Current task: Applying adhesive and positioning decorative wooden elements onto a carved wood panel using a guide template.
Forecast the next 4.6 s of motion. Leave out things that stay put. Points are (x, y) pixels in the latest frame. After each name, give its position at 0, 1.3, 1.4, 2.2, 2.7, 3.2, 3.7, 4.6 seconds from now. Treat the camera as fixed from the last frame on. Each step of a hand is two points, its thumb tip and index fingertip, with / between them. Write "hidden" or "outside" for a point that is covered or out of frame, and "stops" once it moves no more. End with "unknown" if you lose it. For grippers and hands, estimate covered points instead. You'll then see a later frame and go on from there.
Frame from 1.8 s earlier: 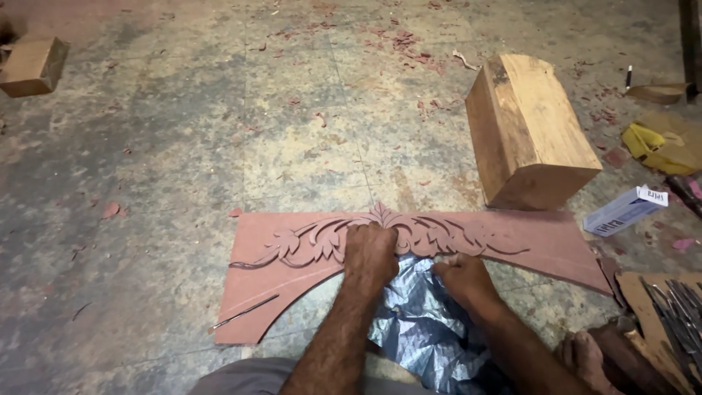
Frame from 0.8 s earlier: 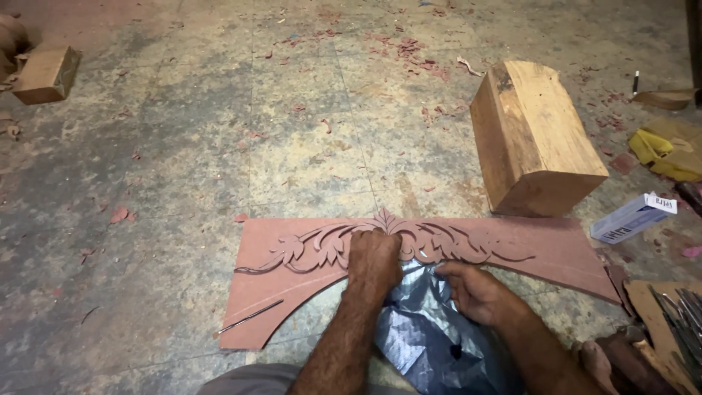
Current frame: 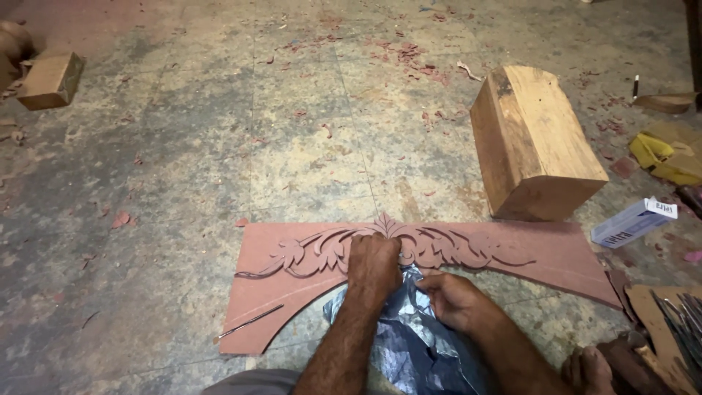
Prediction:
shiny blue carbon paper: (415, 335) (417, 333) (415, 333) (407, 338) (397, 330) (393, 334) (392, 337) (387, 337)
left hand: (389, 259)/(393, 254) (393, 263)/(394, 256) (391, 264)/(394, 253) (390, 268)/(393, 251) (334, 278)/(323, 272) (324, 297)/(314, 294) (315, 295)/(315, 294) (315, 286)/(313, 280)
right hand: (418, 284)/(418, 276) (414, 273)/(419, 283) (414, 275)/(419, 282) (406, 276)/(401, 276) (406, 281)/(403, 277) (403, 286)/(397, 281) stops

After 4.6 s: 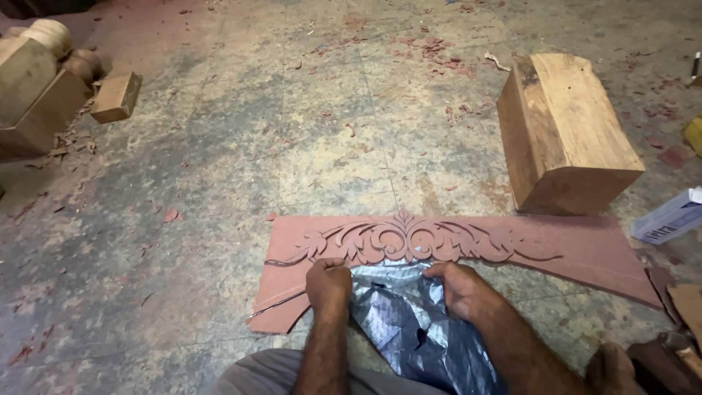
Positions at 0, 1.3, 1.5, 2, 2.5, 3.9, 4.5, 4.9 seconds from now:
shiny blue carbon paper: (411, 320) (416, 320) (416, 321) (419, 324) (418, 323) (417, 318) (426, 323) (428, 324)
left hand: (343, 270)/(342, 265) (351, 268)/(349, 263) (352, 268)/(348, 262) (352, 269)/(348, 263) (352, 265)/(346, 262) (356, 275)/(333, 273) (403, 250)/(402, 235) (414, 256)/(416, 243)
right hand: (425, 273)/(419, 270) (422, 267)/(421, 272) (420, 256)/(429, 257) (399, 256)/(391, 247) (396, 257)/(392, 249) (421, 277)/(434, 286) (425, 271)/(429, 276) (426, 273)/(428, 278)

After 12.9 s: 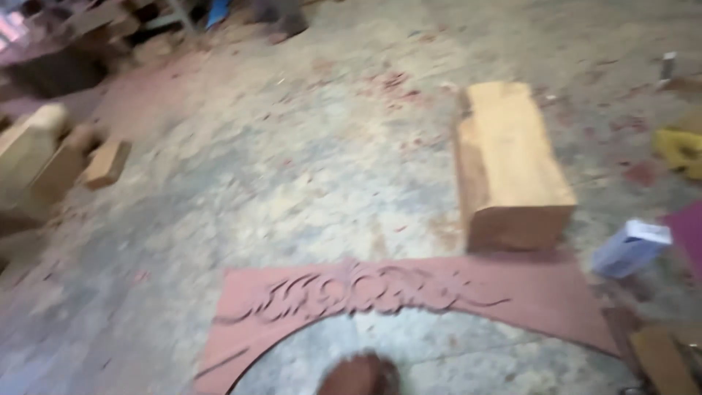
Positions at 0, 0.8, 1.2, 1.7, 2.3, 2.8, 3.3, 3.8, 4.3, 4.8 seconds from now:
pink paper template: hidden (319, 381) (319, 372) (313, 362) (289, 346) (287, 347) (290, 342) (287, 341) (278, 344) (282, 333)
carved floral wooden ornament: (351, 291) (272, 325) (272, 326) (271, 327) (260, 330) (263, 327) (268, 319) (260, 318) stops
left hand: (260, 311)/(265, 274) (277, 350)/(277, 342) (280, 349)/(280, 342) (280, 348)/(281, 338) (233, 322)/(233, 303) (251, 351)/(248, 346) (259, 313)/(261, 296) (259, 309)/(266, 300) stops

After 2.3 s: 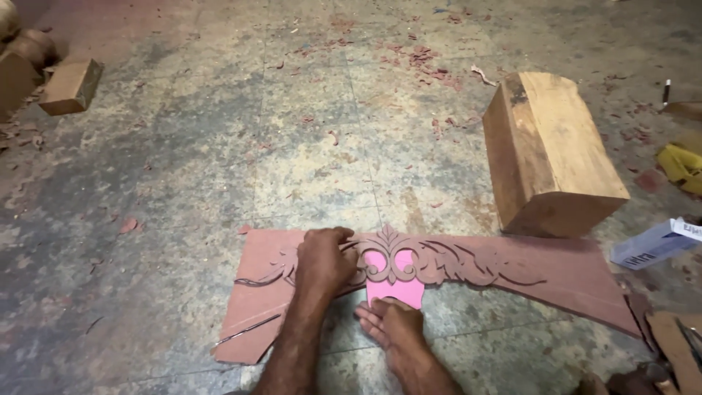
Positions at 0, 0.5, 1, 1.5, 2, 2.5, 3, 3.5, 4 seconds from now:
pink paper template: (394, 281) (392, 281) (397, 279) (394, 278) (393, 278) (390, 269) (388, 264) stops
left hand: (353, 248)/(351, 231) (361, 278)/(355, 274) (366, 245)/(365, 230) (367, 242)/(373, 234) (366, 245)/(372, 236) (367, 246)/(369, 236) (367, 246)/(370, 236) (369, 242)/(372, 231) (361, 237)/(369, 228)
right hand: (376, 303)/(372, 303) (378, 306)/(374, 309) (400, 292)/(394, 302) (392, 295)/(391, 304) (406, 295)/(415, 301) (402, 295)/(392, 305) (388, 291)/(382, 294) (378, 287)/(374, 287) (379, 289)/(376, 293)

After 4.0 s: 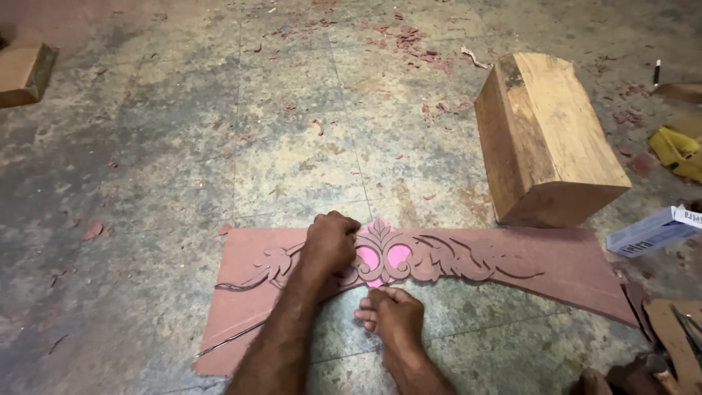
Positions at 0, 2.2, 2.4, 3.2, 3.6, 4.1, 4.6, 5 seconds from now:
pink paper template: (381, 259) (394, 254) stops
blue and white adhesive box: (653, 233) (653, 233) (653, 233) (650, 218) (582, 235) (470, 338) (466, 353) (456, 358)
arched reddish wood panel: (420, 252) (420, 252) (420, 252) (413, 251) (441, 255) (458, 265) stops
carved floral wooden ornament: (383, 253) (355, 232) (355, 232) (379, 257) (405, 258) (416, 267) stops
left hand: (350, 236)/(359, 226) (346, 204)/(342, 193) (371, 256)/(371, 242) (239, 289)/(213, 286) (260, 279)/(233, 288) (469, 364)/(473, 321) (461, 358)/(462, 336) (443, 369)/(448, 355)

